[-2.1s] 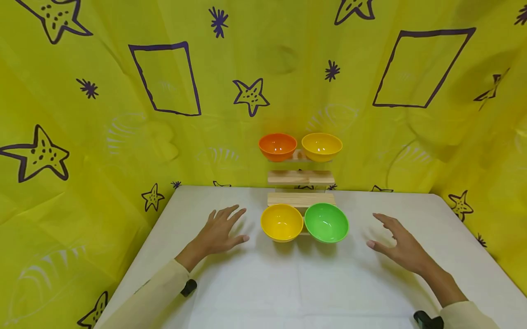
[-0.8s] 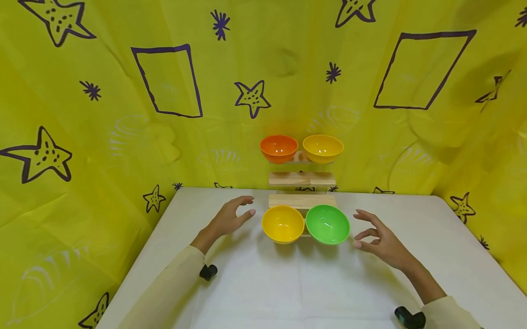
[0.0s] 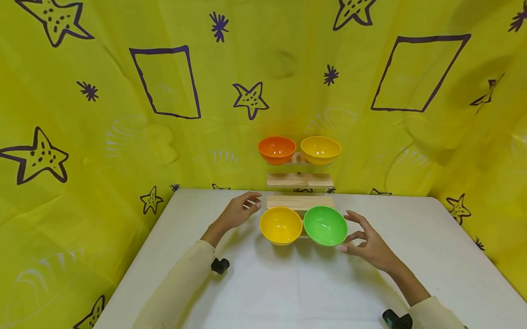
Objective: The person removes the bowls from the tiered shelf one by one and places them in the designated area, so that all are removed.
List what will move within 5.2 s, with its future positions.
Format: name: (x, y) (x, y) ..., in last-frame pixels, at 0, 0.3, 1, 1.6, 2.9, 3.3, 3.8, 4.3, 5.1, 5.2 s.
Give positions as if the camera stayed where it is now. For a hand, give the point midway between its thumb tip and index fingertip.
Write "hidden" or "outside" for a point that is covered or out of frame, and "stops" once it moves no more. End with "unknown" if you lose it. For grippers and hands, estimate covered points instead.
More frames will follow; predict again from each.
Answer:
green plastic bowl: (325, 226) (325, 226) (325, 226) (325, 226) (326, 226) (326, 226) (326, 227) (329, 229) (336, 235) (337, 237)
right hand: (348, 230) (345, 231) (343, 231) (341, 230) (338, 229) (338, 229) (338, 229) (342, 232) (349, 239) (349, 240)

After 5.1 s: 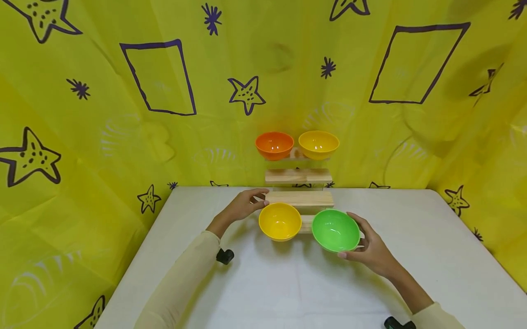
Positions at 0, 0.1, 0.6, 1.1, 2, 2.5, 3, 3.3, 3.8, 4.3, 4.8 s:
green plastic bowl: (335, 230) (336, 232) (338, 238) (337, 248) (328, 268) (316, 274) (303, 278) (294, 279) (282, 281) (267, 286) (260, 287)
right hand: (348, 234) (348, 235) (350, 240) (351, 250) (342, 266) (330, 272) (317, 275) (308, 277) (294, 278) (279, 282) (271, 283)

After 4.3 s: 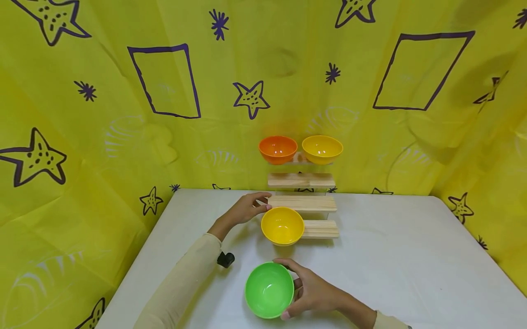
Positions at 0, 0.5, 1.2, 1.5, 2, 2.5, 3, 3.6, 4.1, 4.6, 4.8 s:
green plastic bowl: (269, 291) (262, 291) (255, 290) (253, 291) stops
right hand: (281, 287) (273, 288) (267, 287) (265, 289) (262, 291) (264, 290) (278, 288) (307, 279) (323, 255) (321, 236) (317, 233)

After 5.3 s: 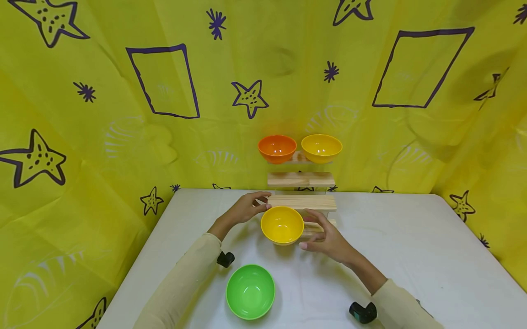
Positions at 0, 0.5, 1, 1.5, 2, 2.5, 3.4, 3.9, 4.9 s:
yellow plastic bowl: (282, 225) (282, 225) (282, 225) (282, 225) (282, 227) (287, 229) (294, 236) (298, 238) (304, 252)
right hand: (305, 227) (297, 225) (293, 224) (291, 225) (291, 226) (296, 228) (303, 235) (307, 238) (313, 251)

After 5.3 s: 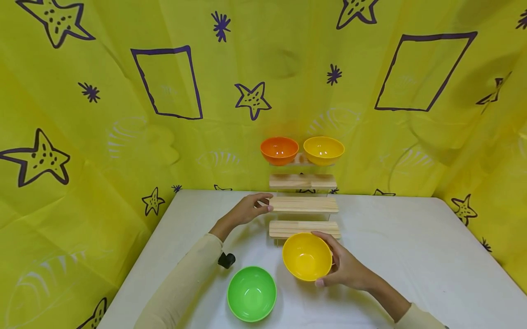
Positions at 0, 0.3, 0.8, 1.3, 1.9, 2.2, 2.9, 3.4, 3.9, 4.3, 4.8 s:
yellow plastic bowl: (307, 257) (307, 262) (307, 270) (306, 277) (305, 285) (303, 285) stops
right hand: (317, 256) (317, 261) (318, 268) (316, 274) (315, 281) (314, 283) (313, 282) (312, 284) (313, 285) (313, 285) (316, 281)

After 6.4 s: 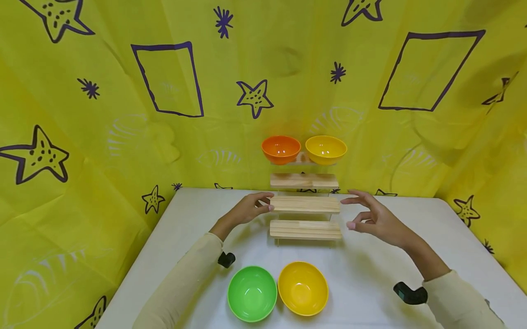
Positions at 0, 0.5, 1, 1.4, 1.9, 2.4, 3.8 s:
right hand: (351, 208) (354, 185) (351, 166) (348, 156) (342, 150) stops

